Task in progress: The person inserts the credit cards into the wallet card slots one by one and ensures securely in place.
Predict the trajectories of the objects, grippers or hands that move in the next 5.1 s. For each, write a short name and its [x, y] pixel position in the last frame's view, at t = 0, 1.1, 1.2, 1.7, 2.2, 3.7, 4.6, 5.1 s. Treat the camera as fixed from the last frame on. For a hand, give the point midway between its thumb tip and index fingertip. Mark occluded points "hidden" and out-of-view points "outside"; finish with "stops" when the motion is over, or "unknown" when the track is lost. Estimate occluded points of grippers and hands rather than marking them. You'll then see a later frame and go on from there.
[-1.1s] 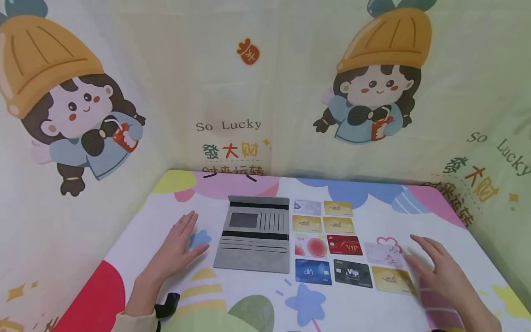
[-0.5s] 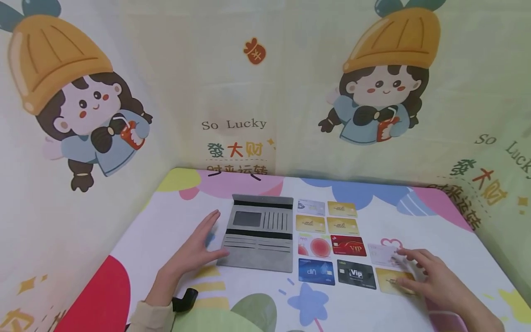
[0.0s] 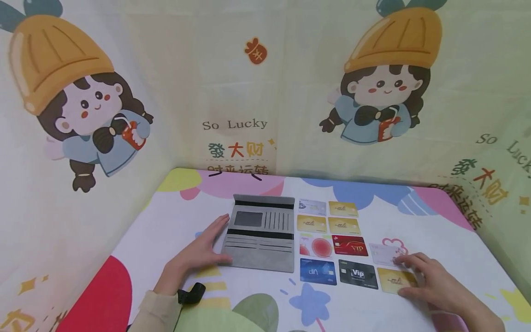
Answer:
gold credit card: [397, 281] [399, 283] [399, 284] [402, 280] [402, 282] [332, 233] [281, 226] [262, 227]
right hand: [399, 280] [403, 289] [402, 289] [402, 283] [408, 278] [337, 229] [284, 220] [262, 220]

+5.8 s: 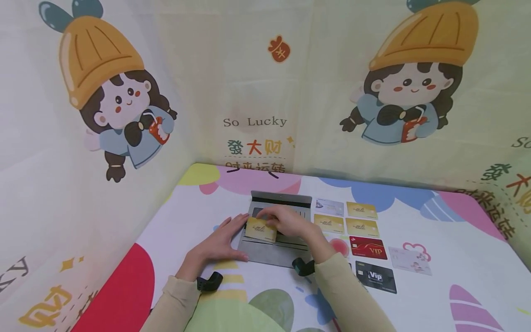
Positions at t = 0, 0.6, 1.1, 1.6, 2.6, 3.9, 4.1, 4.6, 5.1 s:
gold credit card: [261, 231] [259, 233] [258, 236] [256, 237] [254, 237] [253, 239] [258, 240] stops
right hand: [261, 223] [258, 227] [258, 232] [257, 236] [254, 237] [254, 240] [262, 234] [290, 229] [318, 236]

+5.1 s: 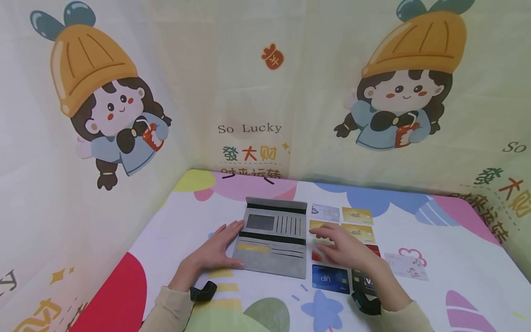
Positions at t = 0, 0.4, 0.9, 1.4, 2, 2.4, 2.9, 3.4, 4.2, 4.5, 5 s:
black VIP card: [366, 283] [366, 283] [366, 283] [366, 283] [369, 283] [370, 284] [371, 281] [373, 278] [342, 248] [322, 239] [301, 234]
right hand: [314, 243] [327, 249] [340, 263] [351, 273] [361, 284] [361, 284] [362, 280] [366, 271] [339, 241] [319, 232] [298, 226]

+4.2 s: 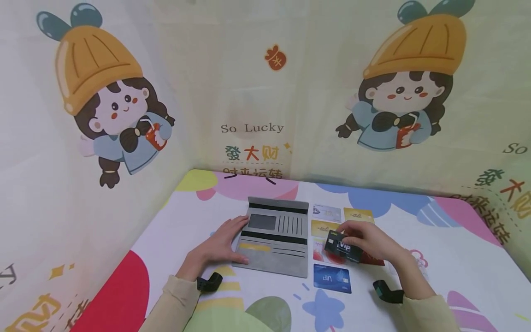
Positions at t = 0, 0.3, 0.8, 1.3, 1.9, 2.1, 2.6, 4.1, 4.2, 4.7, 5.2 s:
black VIP card: [344, 246] [324, 237] [302, 232] [283, 232] [266, 231] [262, 232] [256, 235] [254, 237] stops
right hand: [340, 240] [320, 231] [300, 225] [278, 225] [261, 227] [256, 227] [252, 231] [253, 234] [252, 234] [252, 239] [251, 241]

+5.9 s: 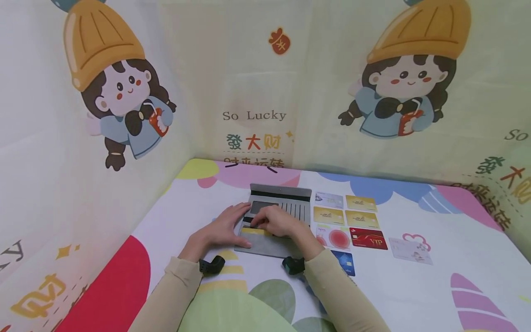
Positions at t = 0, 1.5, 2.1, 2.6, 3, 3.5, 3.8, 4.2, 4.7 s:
right hand: [253, 228] [257, 220] [261, 224] [262, 223] [266, 220] [286, 219] [303, 227] [316, 239] [326, 258]

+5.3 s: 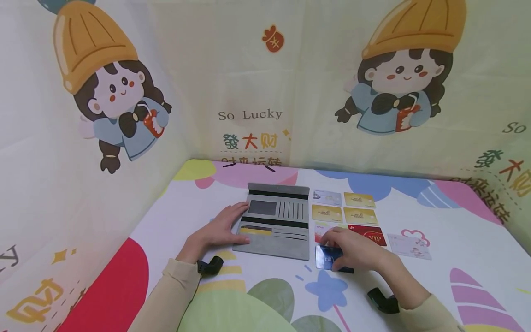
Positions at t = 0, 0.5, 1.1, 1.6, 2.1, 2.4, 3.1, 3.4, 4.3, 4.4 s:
blue VIP card: [334, 259] [334, 259] [335, 259] [329, 250] [313, 238] [299, 228] [275, 216] [267, 215] [257, 215] [256, 216]
right hand: [325, 262] [325, 257] [327, 251] [323, 241] [307, 225] [294, 215] [272, 205] [265, 204] [256, 210] [255, 211]

